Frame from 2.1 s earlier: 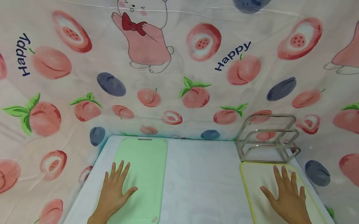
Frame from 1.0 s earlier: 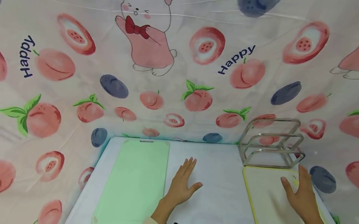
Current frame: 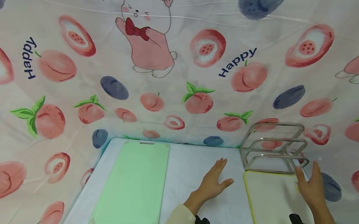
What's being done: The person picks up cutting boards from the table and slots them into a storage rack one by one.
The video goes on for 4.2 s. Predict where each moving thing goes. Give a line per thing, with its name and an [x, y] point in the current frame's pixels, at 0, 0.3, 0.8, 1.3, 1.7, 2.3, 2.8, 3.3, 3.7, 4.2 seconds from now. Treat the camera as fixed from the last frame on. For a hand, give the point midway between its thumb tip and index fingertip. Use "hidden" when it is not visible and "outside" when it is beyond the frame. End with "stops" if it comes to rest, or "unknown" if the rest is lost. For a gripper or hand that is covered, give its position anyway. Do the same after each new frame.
metal wire rack: [274, 149] [274, 149] [274, 149] [274, 149] [273, 148] [268, 146] [264, 146] [257, 146] [251, 146] [245, 146]
left hand: [230, 169] [239, 168] [244, 163] [253, 164] [258, 167] [256, 165] [252, 163] [243, 163] [237, 162] [229, 162]
right hand: [308, 164] [308, 163] [308, 161] [305, 160] [307, 158] [302, 158] [297, 158] [287, 158] [280, 157] [271, 157]

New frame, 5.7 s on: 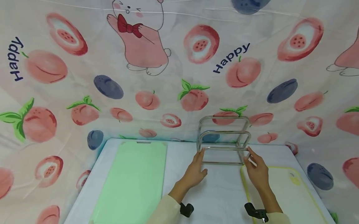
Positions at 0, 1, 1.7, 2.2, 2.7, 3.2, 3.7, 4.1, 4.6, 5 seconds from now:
metal wire rack: [223, 141] [214, 142] [211, 142] [211, 143] [210, 144] [210, 147] [211, 148] [210, 149] [210, 152] [210, 153]
left hand: [206, 158] [194, 158] [191, 159] stops
right hand: [247, 152] [235, 156] [231, 158] [232, 159] [231, 162] [232, 164] [232, 165] [232, 167] stops

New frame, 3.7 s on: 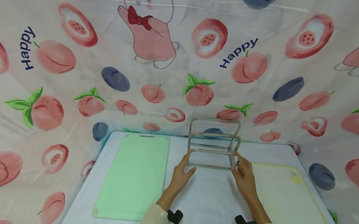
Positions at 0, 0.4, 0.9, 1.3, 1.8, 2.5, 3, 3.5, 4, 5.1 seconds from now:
right hand: [234, 160] [235, 162] [235, 164] [235, 165] [237, 165] [237, 167] [237, 166] [236, 170] [212, 176] [173, 181]

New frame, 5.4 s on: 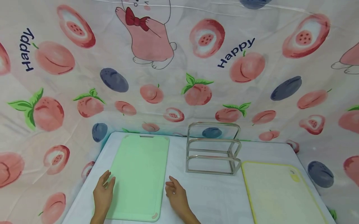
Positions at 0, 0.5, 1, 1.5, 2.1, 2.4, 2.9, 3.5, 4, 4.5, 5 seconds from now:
green cutting board: [136, 176] [136, 176] [136, 176] [136, 176] [137, 174] [137, 174] [132, 174] [129, 171] [129, 167] [128, 161] [127, 158]
left hand: [113, 173] [110, 173] [112, 172] [110, 171] [110, 171] [111, 170] [104, 172] [99, 172] [99, 167] [99, 162] [98, 160]
right hand: [169, 180] [166, 181] [165, 181] [165, 180] [166, 180] [165, 180] [162, 180] [162, 176] [163, 172] [164, 169] [164, 167]

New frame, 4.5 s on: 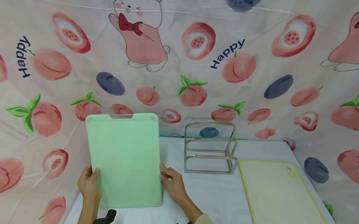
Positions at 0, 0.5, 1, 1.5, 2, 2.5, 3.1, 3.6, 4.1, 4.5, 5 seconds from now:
green cutting board: [126, 162] [124, 159] [122, 156] [120, 155] [118, 156] [118, 154] stops
left hand: [98, 164] [97, 162] [95, 159] [93, 157] [92, 160] [93, 162] [93, 164] [94, 166] [92, 166] [94, 165] [95, 163]
right hand: [161, 169] [161, 167] [162, 164] [163, 162] [162, 162] [163, 162] [163, 164] [162, 165] [161, 164] [161, 162] [164, 158]

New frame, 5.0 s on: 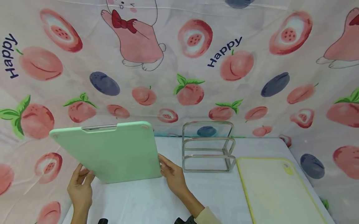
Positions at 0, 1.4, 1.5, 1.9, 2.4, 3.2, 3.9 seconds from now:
green cutting board: [114, 154] [118, 141] [121, 138] [125, 132] [129, 125] [143, 120] [157, 123]
left hand: [90, 166] [95, 155] [97, 153] [102, 146] [108, 141] [120, 136] [130, 136]
right hand: [162, 159] [164, 145] [165, 143] [170, 137] [174, 130] [184, 126] [192, 129]

